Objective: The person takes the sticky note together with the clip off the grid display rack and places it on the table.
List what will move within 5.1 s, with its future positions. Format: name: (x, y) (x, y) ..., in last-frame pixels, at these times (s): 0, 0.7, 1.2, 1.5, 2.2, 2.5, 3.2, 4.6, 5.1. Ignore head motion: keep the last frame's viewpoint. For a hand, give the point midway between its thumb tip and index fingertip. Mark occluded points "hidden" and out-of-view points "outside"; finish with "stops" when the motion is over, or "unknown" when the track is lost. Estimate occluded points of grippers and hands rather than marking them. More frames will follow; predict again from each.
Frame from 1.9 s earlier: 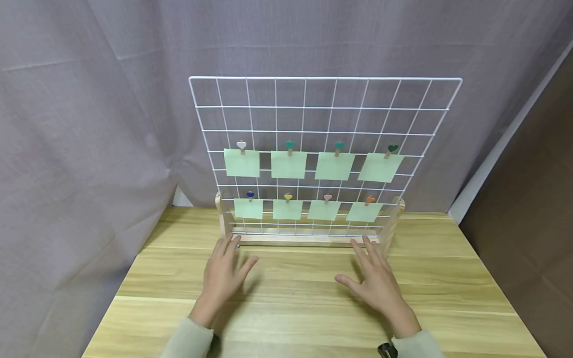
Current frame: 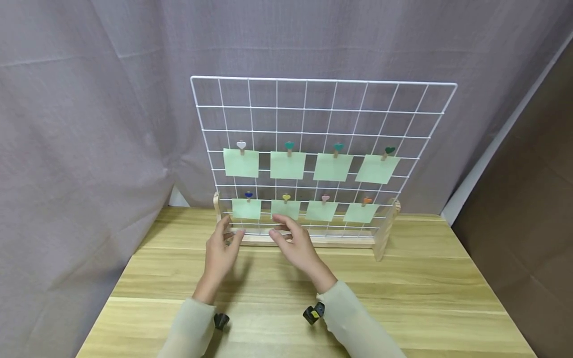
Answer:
light green sticky note: (246, 209) (246, 209) (246, 209) (246, 209) (246, 209) (244, 210) (244, 211) (240, 219) (241, 226)
blue heart clip: (248, 197) (248, 197) (248, 197) (248, 197) (249, 196) (248, 196) (249, 195) (268, 203) (275, 207)
left hand: (247, 222) (246, 214) (243, 211) (244, 211) (246, 211) (246, 212) (245, 214) (239, 223) (241, 230)
right hand: (282, 223) (268, 212) (261, 198) (258, 194) (257, 193) (256, 192) (257, 192) (276, 200) (283, 203)

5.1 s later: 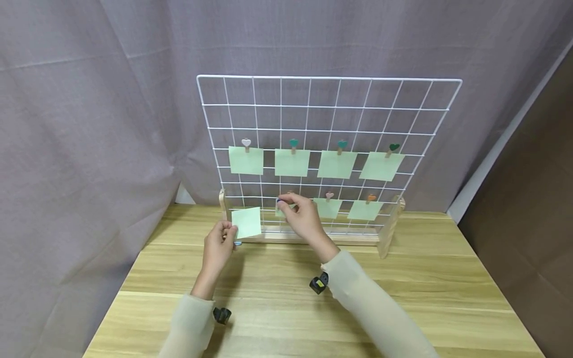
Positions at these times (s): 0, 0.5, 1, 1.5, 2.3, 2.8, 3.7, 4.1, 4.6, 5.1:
light green sticky note: (246, 223) (245, 226) (248, 230) (248, 236) (246, 244) (243, 248) (243, 254) (241, 257) (238, 263) (234, 267)
blue heart clip: (279, 204) (291, 208) (301, 212) (310, 217) (319, 226) (324, 231) (335, 240) (342, 247) (347, 255) (350, 265)
left hand: (246, 227) (245, 230) (247, 234) (248, 239) (245, 247) (243, 250) (243, 256) (240, 260) (237, 264) (233, 268)
right hand: (288, 200) (298, 204) (310, 208) (317, 214) (326, 223) (332, 226) (342, 236) (349, 242) (355, 251) (360, 260)

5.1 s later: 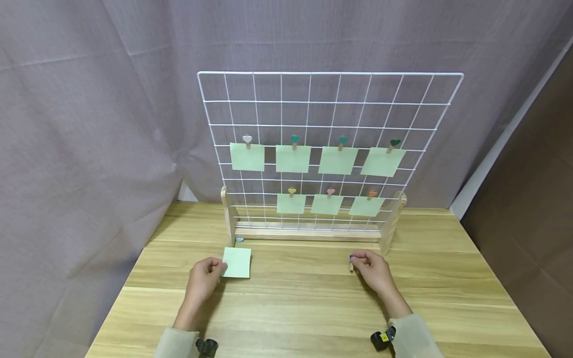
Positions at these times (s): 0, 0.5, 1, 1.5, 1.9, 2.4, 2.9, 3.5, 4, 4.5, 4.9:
left hand: (236, 264) (233, 266) (230, 269) (228, 269) (227, 269) (227, 268) (230, 265) (236, 257) (240, 253) (243, 249) (248, 249)
right hand: (362, 255) (363, 258) (364, 260) (363, 261) (362, 259) (363, 258) (365, 255) (364, 253) (355, 247) (346, 241) (342, 239)

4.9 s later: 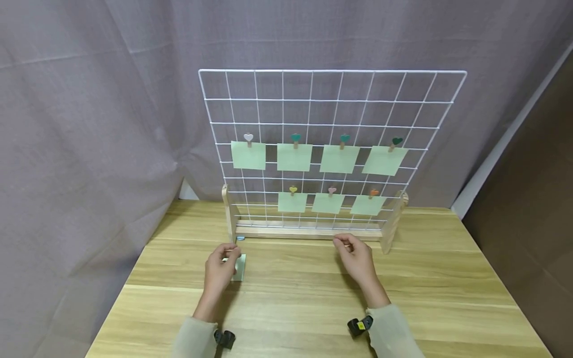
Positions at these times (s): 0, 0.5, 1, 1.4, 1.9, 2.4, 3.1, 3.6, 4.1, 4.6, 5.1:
left hand: (249, 247) (251, 246) (253, 244) (255, 243) (257, 237) (261, 234) (266, 229) (270, 224) (272, 221) (273, 219) (275, 216)
right hand: (343, 238) (341, 237) (339, 235) (337, 233) (334, 231) (330, 224) (324, 220) (321, 216) (322, 210) (318, 205) (314, 200)

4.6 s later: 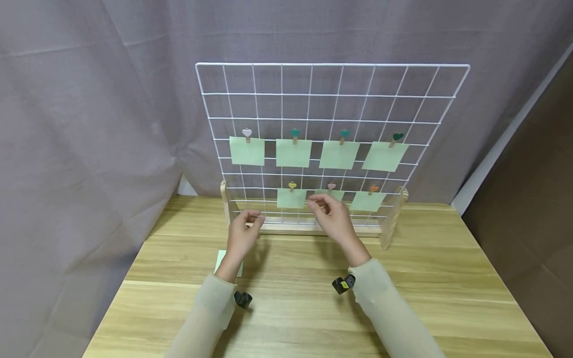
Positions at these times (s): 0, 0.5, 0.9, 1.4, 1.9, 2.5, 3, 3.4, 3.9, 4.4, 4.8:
left hand: (272, 215) (274, 212) (278, 209) (281, 205) (283, 201) (287, 199) (289, 201) (289, 202) (289, 203) (286, 204) (282, 205)
right hand: (318, 201) (313, 196) (309, 194) (305, 191) (302, 188) (300, 183) (300, 183) (300, 184) (301, 184) (307, 183) (309, 184)

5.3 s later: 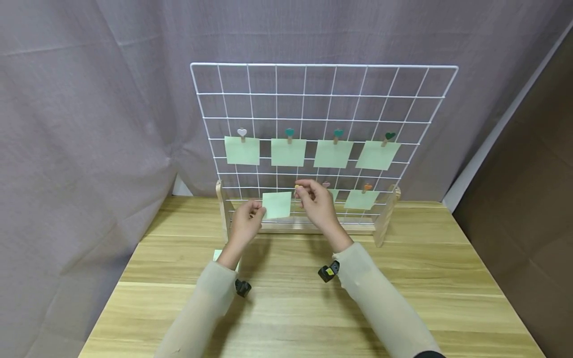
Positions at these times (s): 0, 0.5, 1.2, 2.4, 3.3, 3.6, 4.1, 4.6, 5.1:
light green sticky note: (277, 205) (275, 208) (277, 212) (272, 223) (268, 228) (268, 231) (266, 235) (263, 238) (261, 243)
yellow heart clip: (297, 188) (300, 190) (307, 196) (314, 207) (321, 212) (325, 215) (332, 220) (338, 224) (346, 230)
left hand: (274, 208) (272, 211) (274, 215) (270, 225) (266, 230) (267, 234) (264, 238) (262, 241) (259, 245)
right hand: (305, 186) (309, 187) (315, 192) (322, 204) (330, 209) (334, 212) (340, 216) (346, 221) (355, 226)

